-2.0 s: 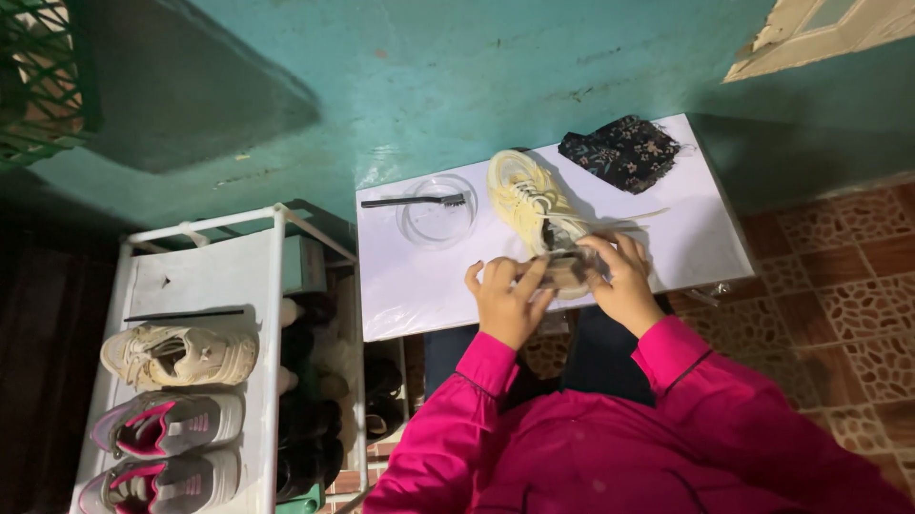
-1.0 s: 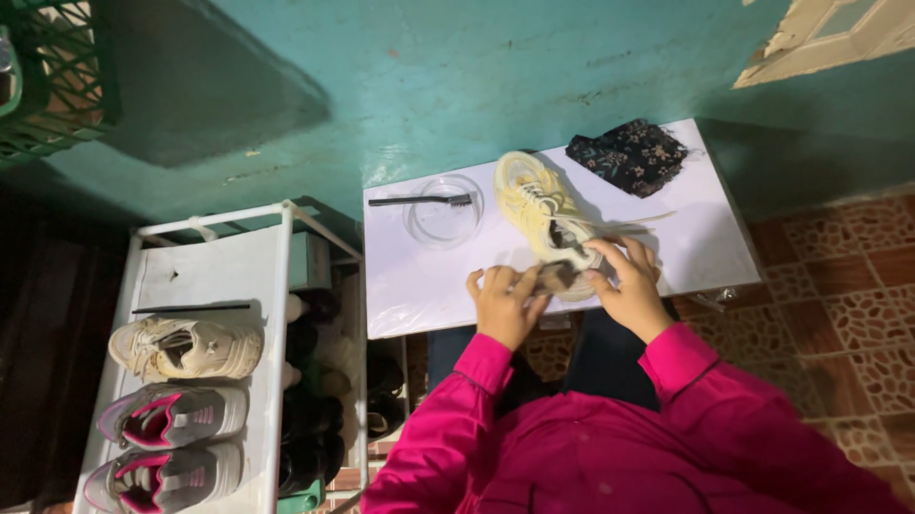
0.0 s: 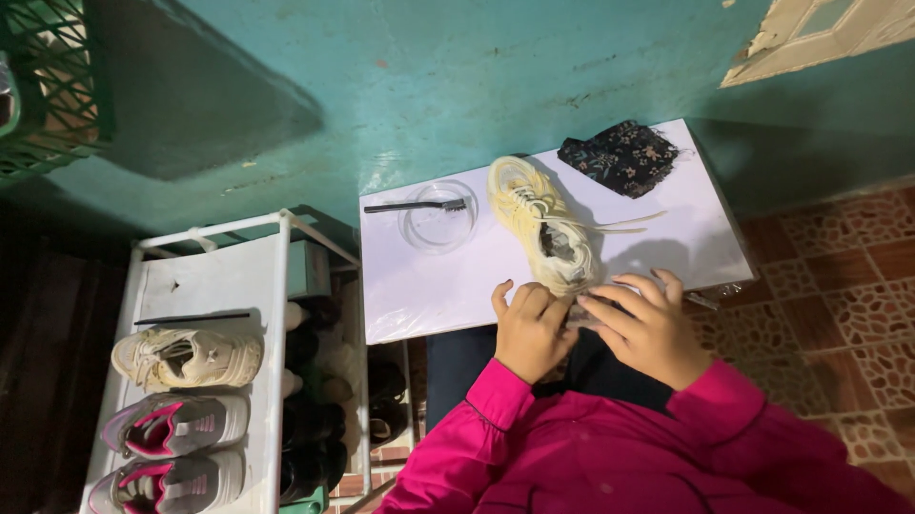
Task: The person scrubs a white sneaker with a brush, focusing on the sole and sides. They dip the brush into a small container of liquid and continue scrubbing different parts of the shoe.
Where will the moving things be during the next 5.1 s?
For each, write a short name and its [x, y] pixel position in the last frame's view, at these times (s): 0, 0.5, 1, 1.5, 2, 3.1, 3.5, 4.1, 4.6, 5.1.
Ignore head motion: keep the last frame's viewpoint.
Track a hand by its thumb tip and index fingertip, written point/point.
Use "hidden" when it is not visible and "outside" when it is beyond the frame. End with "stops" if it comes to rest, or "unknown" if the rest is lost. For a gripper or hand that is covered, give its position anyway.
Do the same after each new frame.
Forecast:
wooden scrub brush: [578, 310] [585, 312] [607, 263] [587, 277] [577, 288] [610, 254] [614, 253] [602, 247] [593, 251] [600, 267]
left hand: [565, 319]/[567, 303] [574, 329]/[583, 309] [543, 309]/[543, 279] [517, 316]/[521, 282] [502, 325]/[510, 287] [507, 328]/[516, 299] [508, 328]/[518, 301] [519, 329]/[530, 304] stops
right hand: [589, 319]/[578, 302] [590, 323]/[591, 305] [602, 281]/[621, 259] [579, 295]/[598, 272] [567, 297]/[587, 284] [606, 270]/[620, 252] [610, 268]/[624, 250] [593, 260]/[611, 240] [582, 263]/[602, 246] [597, 274]/[605, 255]

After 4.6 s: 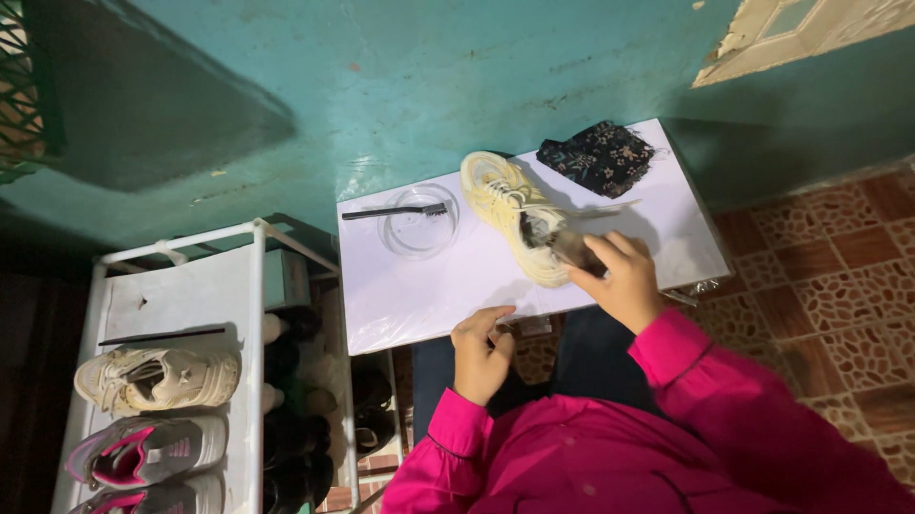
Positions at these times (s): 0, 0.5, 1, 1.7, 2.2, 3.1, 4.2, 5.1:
cream-white sneaker: [516, 216] [516, 216] [516, 216] [516, 216] [516, 216] [516, 216] [516, 216] [530, 200]
wooden scrub brush: [576, 251] [584, 267] [564, 250] [560, 259] [562, 242] [563, 251] [601, 237] [585, 269]
left hand: [506, 336]/[517, 311] [510, 336]/[518, 312] [496, 336]/[503, 315] [502, 337]/[507, 315] [497, 337]/[503, 315] [499, 337]/[504, 315] [645, 410]/[645, 418] [548, 293]/[546, 248]
right hand: [566, 263]/[586, 246] [581, 274]/[589, 255] [584, 253]/[565, 236] [535, 298]/[544, 253] [545, 276]/[579, 218] [548, 285]/[578, 225] [586, 276]/[630, 212] [574, 307]/[607, 242]

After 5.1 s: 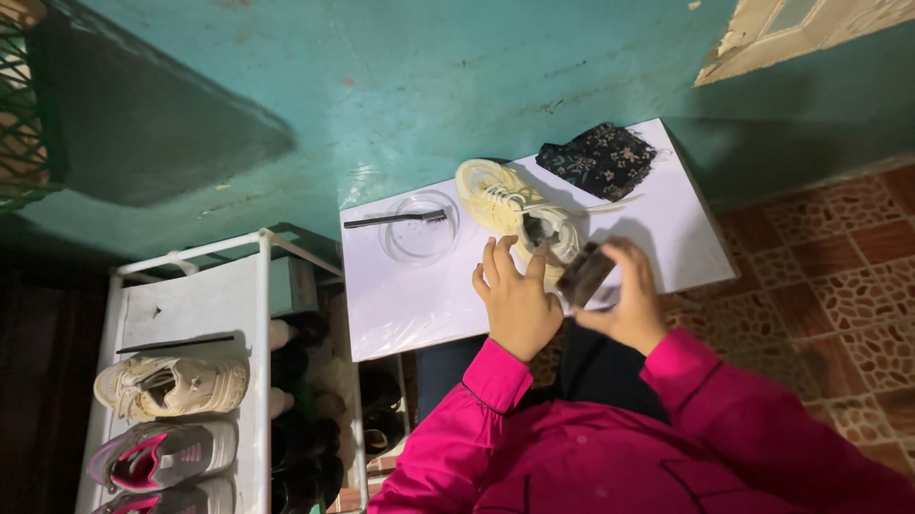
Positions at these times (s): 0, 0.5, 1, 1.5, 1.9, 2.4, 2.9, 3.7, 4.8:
wooden scrub brush: [585, 274] [653, 226] [630, 262] [580, 324] [658, 252] [643, 195] [582, 169] [568, 169] [693, 259]
black floral cloth: [600, 160] [600, 160] [600, 160] [600, 160] [600, 160] [600, 160] [608, 161] [620, 160] [718, 256]
left hand: [545, 299]/[543, 254] [538, 303]/[539, 258] [540, 303]/[540, 256] [542, 302]/[539, 254] [537, 303]/[540, 256] [538, 293]/[538, 256] [542, 271]/[534, 263] [540, 267]/[531, 260] [531, 272]/[532, 258]
right hand: [574, 312]/[606, 246] [628, 253]/[697, 205] [617, 299]/[659, 237] [587, 362]/[583, 292] [635, 284]/[697, 229] [633, 219]/[687, 174] [576, 182]/[596, 138] [568, 186]/[576, 141] [704, 282]/[712, 236]

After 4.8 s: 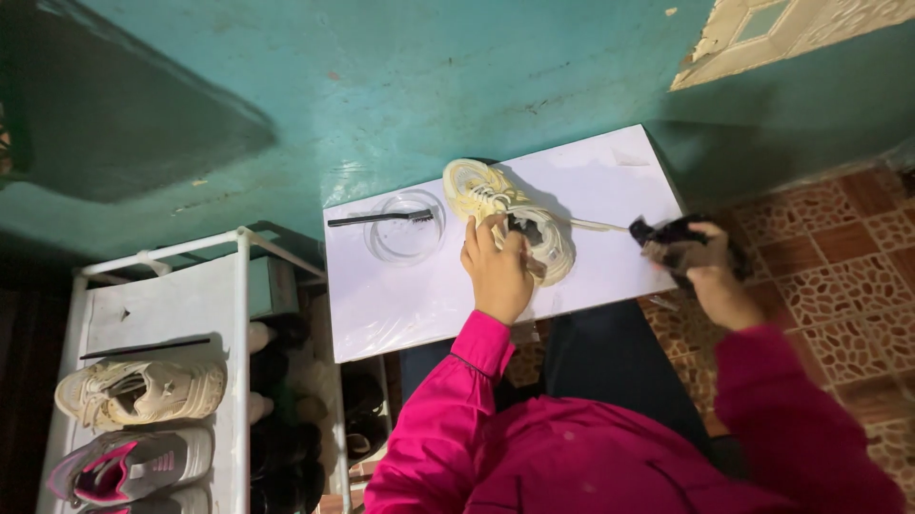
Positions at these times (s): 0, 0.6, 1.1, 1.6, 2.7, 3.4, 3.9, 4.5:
wooden scrub brush: [675, 250] [524, 348] [635, 212] [620, 147] [575, 265] [579, 264] [590, 259] [586, 274]
black floral cloth: [699, 246] [560, 294] [679, 223] [660, 162] [646, 161] stops
left hand: [522, 262]/[522, 247] [519, 215]/[515, 215] [519, 244]/[516, 243] [516, 256]/[511, 255] [543, 272]/[536, 271] stops
right hand: [686, 271]/[693, 228] [537, 376]/[521, 306] [640, 232]/[648, 193] [622, 152]/[634, 128] [564, 308]/[601, 233] [568, 304]/[607, 230] [580, 296]/[614, 227] [572, 309]/[606, 249]

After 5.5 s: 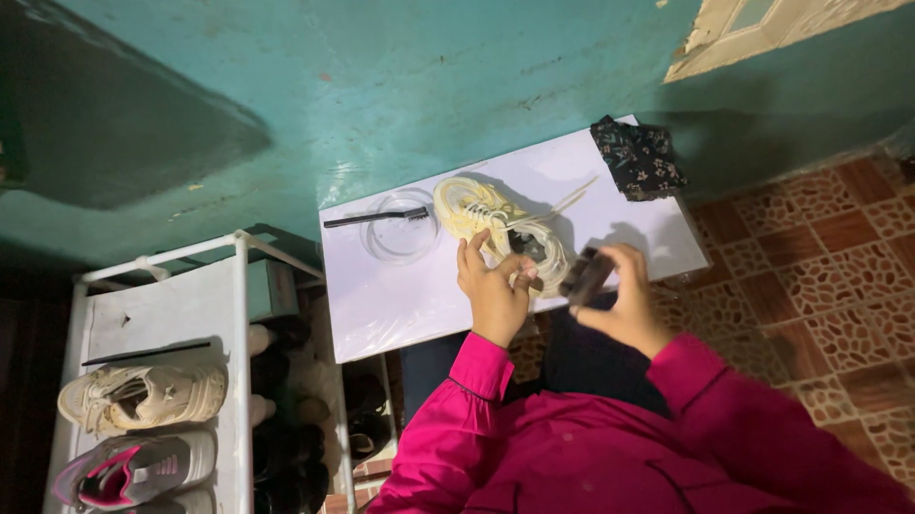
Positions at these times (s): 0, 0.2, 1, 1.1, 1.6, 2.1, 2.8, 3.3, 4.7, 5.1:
wooden scrub brush: [586, 277] [571, 303] [564, 287] [579, 264] [572, 288] [583, 275] [578, 276] [562, 277] [575, 253] [553, 277]
right hand: [573, 319]/[595, 258] [569, 341]/[578, 275] [553, 324]/[574, 251] [564, 299]/[596, 228] [562, 327]/[594, 255] [569, 308]/[602, 253] [565, 314]/[590, 255] [548, 314]/[577, 254] [565, 291]/[595, 217] [547, 321]/[568, 241]

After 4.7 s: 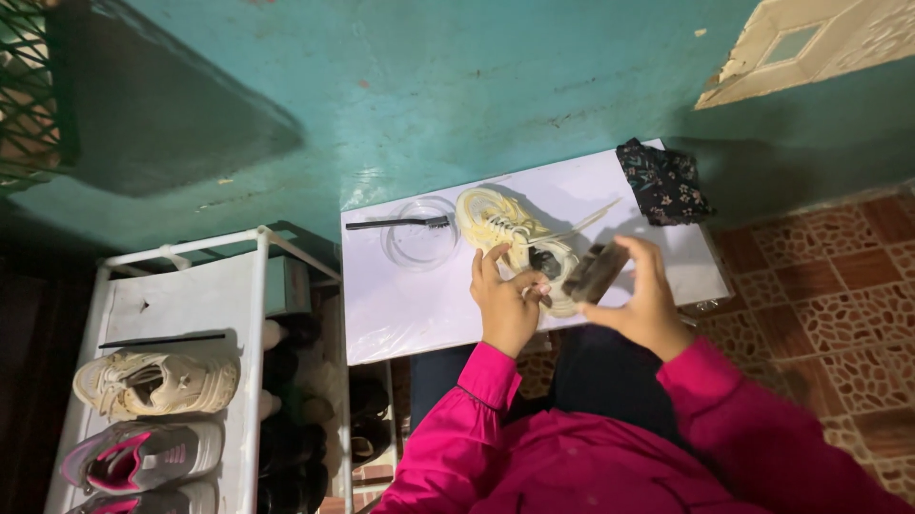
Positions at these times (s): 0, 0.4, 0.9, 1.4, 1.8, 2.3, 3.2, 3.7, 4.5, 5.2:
wooden scrub brush: [596, 271] [574, 294] [584, 271] [590, 255] [588, 260] [581, 288] [602, 279] [586, 286] [580, 296] [599, 290]
left hand: [547, 288]/[543, 282] [546, 287]/[542, 283] [545, 289]/[541, 285] [546, 287]/[542, 284] [548, 287]/[542, 283] [549, 286]/[543, 283] [520, 321]/[548, 277] [523, 324]/[544, 280] stops
right hand: [584, 309]/[620, 237] [564, 337]/[591, 259] [570, 305]/[607, 235] [573, 273]/[594, 211] [577, 292]/[605, 222] [566, 322]/[596, 259] [581, 306]/[621, 251] [571, 320]/[604, 261] [563, 332]/[586, 270] [582, 324]/[616, 270]

